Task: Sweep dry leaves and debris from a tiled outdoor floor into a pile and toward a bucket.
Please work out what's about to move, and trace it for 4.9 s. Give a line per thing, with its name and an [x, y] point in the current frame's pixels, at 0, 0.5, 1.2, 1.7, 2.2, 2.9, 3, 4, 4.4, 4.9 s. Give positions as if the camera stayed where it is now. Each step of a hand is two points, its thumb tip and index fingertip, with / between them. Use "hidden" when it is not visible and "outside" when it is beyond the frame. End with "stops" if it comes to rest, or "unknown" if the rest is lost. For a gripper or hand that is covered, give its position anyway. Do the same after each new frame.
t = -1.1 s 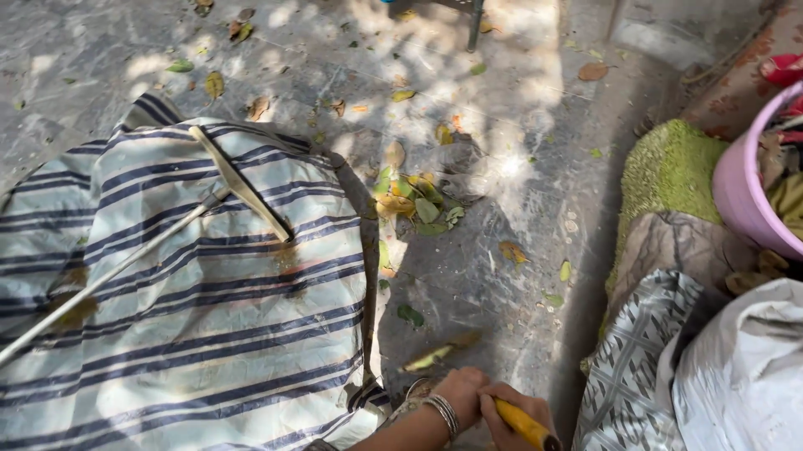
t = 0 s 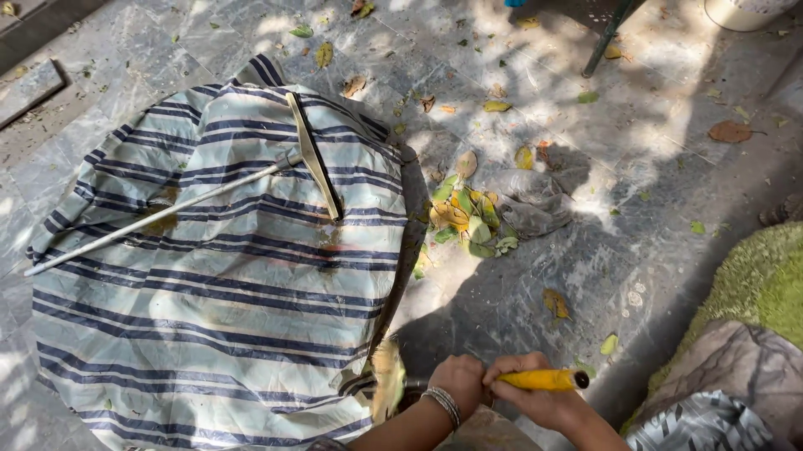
yellow-handled broom: [464, 382] [512, 286] [623, 377] [510, 274] [465, 159] [449, 213] [435, 203] [504, 168] [583, 215] [629, 303]
pile of green and yellow leaves: [464, 213] [464, 213] [464, 213] [464, 213] [446, 138] [441, 121] stops
left hand: [489, 398]/[478, 383] [524, 314]/[519, 305] [627, 396]/[619, 392] [518, 285]/[519, 283] [469, 190]/[475, 179] [457, 230]/[460, 228] [443, 220]/[449, 216] [502, 198]/[519, 183] [582, 223]/[590, 227] [613, 319]/[632, 321]
right hand: [494, 385]/[491, 385] [537, 341]/[536, 322] [622, 376]/[632, 371] [516, 274]/[517, 269] [470, 174]/[469, 165] [453, 202]/[455, 202] [440, 190]/[442, 190] [494, 180]/[507, 170] [554, 237]/[569, 223] [618, 291]/[633, 282]

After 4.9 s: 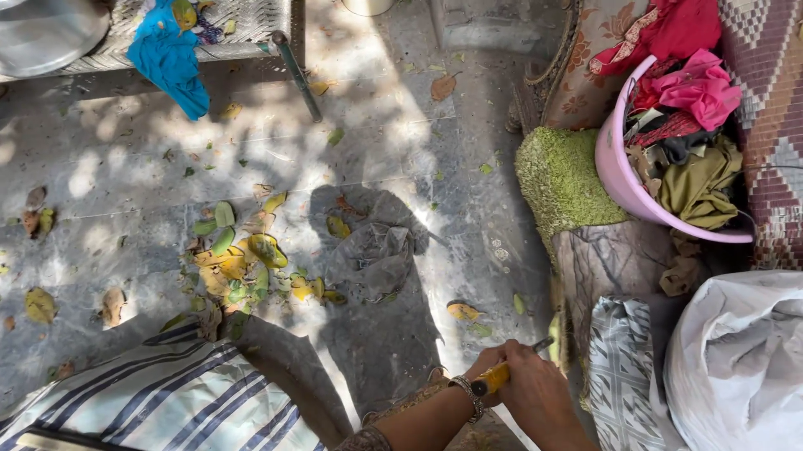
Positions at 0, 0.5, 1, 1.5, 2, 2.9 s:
yellow-handled broom: [517, 361] [440, 316] [311, 267] [159, 266] [212, 225] [274, 233]
pile of green and yellow leaves: [236, 261] [236, 261] [236, 261] [134, 270] [77, 268] [77, 268]
left hand: [519, 375]/[529, 356] [445, 329]/[449, 323] [324, 281]/[329, 268] [189, 285]/[185, 265] [248, 241]/[240, 226] [304, 246]/[298, 227]
right hand: [506, 376]/[507, 356] [424, 319]/[430, 315] [296, 268]/[300, 265] [163, 273]/[164, 267] [248, 248]/[240, 232] [291, 230]/[292, 225]

